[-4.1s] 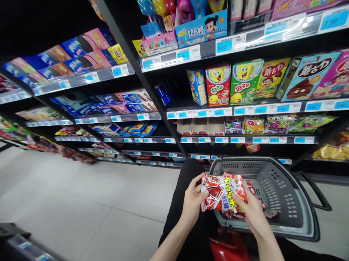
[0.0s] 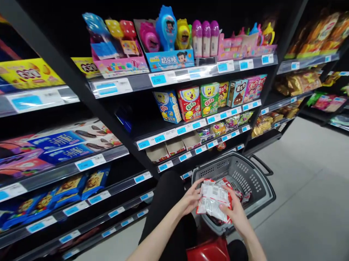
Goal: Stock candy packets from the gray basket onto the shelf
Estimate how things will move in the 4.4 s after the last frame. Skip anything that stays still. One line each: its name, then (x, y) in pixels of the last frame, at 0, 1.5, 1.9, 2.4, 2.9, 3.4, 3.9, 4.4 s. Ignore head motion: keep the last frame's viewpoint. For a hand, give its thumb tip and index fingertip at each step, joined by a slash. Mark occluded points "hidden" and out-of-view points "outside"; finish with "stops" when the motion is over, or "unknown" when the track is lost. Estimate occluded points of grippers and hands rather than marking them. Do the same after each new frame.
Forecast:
red and white candy packet: (215, 200) (216, 196) (217, 197) (219, 198) (217, 198) (215, 195) (215, 195) (216, 192)
left hand: (204, 198)/(206, 179) (209, 196)/(210, 190) (209, 193)/(206, 196) (205, 199)/(209, 192) (208, 192)/(204, 198) (208, 194)/(212, 187) (209, 205)/(214, 193) (209, 195)/(209, 181)
right hand: (222, 203)/(223, 186) (229, 198)/(228, 198) (229, 197)/(231, 202) (234, 199)/(230, 194) (230, 200)/(237, 210) (221, 201)/(222, 209) (228, 200)/(234, 183) (225, 200)/(225, 191)

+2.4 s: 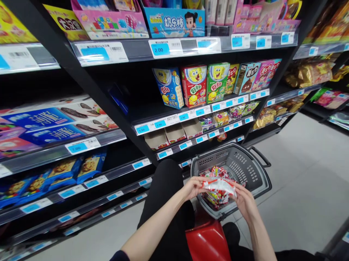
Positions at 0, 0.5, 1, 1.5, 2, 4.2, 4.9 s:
left hand: (205, 187)/(209, 181) (209, 180)/(203, 187) (209, 182)/(212, 176) (210, 193)/(214, 182) (210, 184)/(209, 171) unknown
right hand: (235, 188)/(231, 183) (230, 189)/(236, 199) (221, 190)/(222, 197) (229, 189)/(235, 173) (226, 189)/(226, 180) (221, 194)/(218, 194) (222, 206)/(222, 203)

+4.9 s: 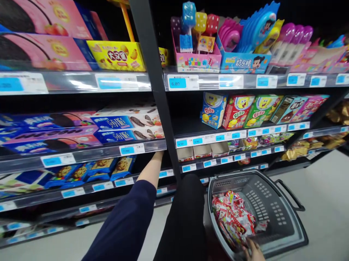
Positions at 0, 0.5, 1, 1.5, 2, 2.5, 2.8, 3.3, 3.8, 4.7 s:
red and white candy packet: hidden (159, 193) (256, 233) outside (253, 223) (256, 232) (257, 230) (251, 231) (259, 228) (261, 229)
right hand: (245, 246)/(244, 241) (242, 228)/(236, 226) (267, 240)/(272, 215) (279, 239)/(271, 237) (268, 230)/(271, 217) (276, 253)/(268, 225) (274, 238)/(271, 237) (268, 234)/(267, 235) (282, 242)/(274, 231) (259, 237)/(253, 233)

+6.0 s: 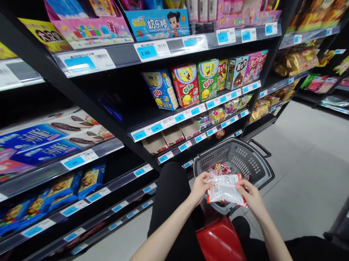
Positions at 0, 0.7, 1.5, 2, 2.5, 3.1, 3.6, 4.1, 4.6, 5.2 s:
red and white candy packet: hidden hidden hidden hidden hidden (214, 187) (224, 189) (216, 186) (212, 215) (218, 184)
left hand: (216, 183)/(214, 181) (214, 180)/(211, 190) (124, 162)/(126, 161) unknown
right hand: (236, 185)/(237, 186) (235, 187)/(238, 194) (228, 201)/(226, 200) (231, 203)/(231, 202) (228, 196)/(227, 195) (227, 183)/(224, 175) (230, 189)/(231, 172) (222, 192)/(225, 187) (226, 199)/(221, 187) (233, 188)/(232, 183)

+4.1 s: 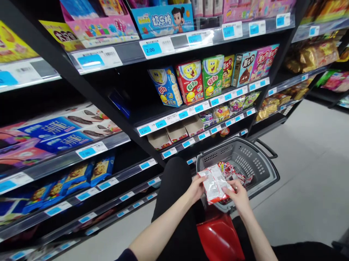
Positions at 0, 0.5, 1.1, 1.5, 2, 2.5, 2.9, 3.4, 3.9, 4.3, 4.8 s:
red and white candy packet: (216, 183) (211, 211) (218, 181) (217, 182) (219, 183) (221, 185) (221, 185) (224, 181) (224, 187) (216, 174) (216, 175)
left hand: (209, 178)/(211, 172) (214, 194)/(217, 190) (212, 182)/(212, 175) (210, 180)/(209, 181) (211, 180)/(209, 182) (213, 180)/(209, 181) (208, 182)/(211, 179) (211, 182)/(214, 184) (210, 185)/(207, 189) (214, 184)/(216, 175) (214, 182)/(218, 177)
right hand: (222, 189)/(225, 185) (225, 196)/(222, 185) (233, 186)/(233, 181) (232, 190)/(231, 180) (234, 183)/(234, 184) (236, 183)/(237, 186) (237, 187)/(234, 182) (239, 184)/(241, 190) (239, 184)/(238, 187) (221, 187)/(221, 179) (217, 189)/(218, 185)

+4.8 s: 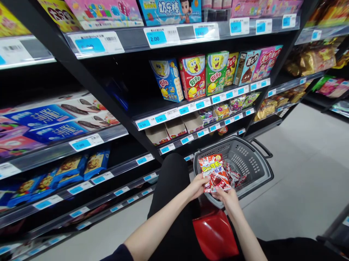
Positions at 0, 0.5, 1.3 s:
red and white candy packet: (214, 173) (217, 173) (220, 177)
left hand: (213, 179)/(215, 174) (215, 186)/(216, 174) (211, 182)/(206, 161)
right hand: (215, 186)/(216, 182) (213, 192)/(210, 190) (230, 182)/(230, 176)

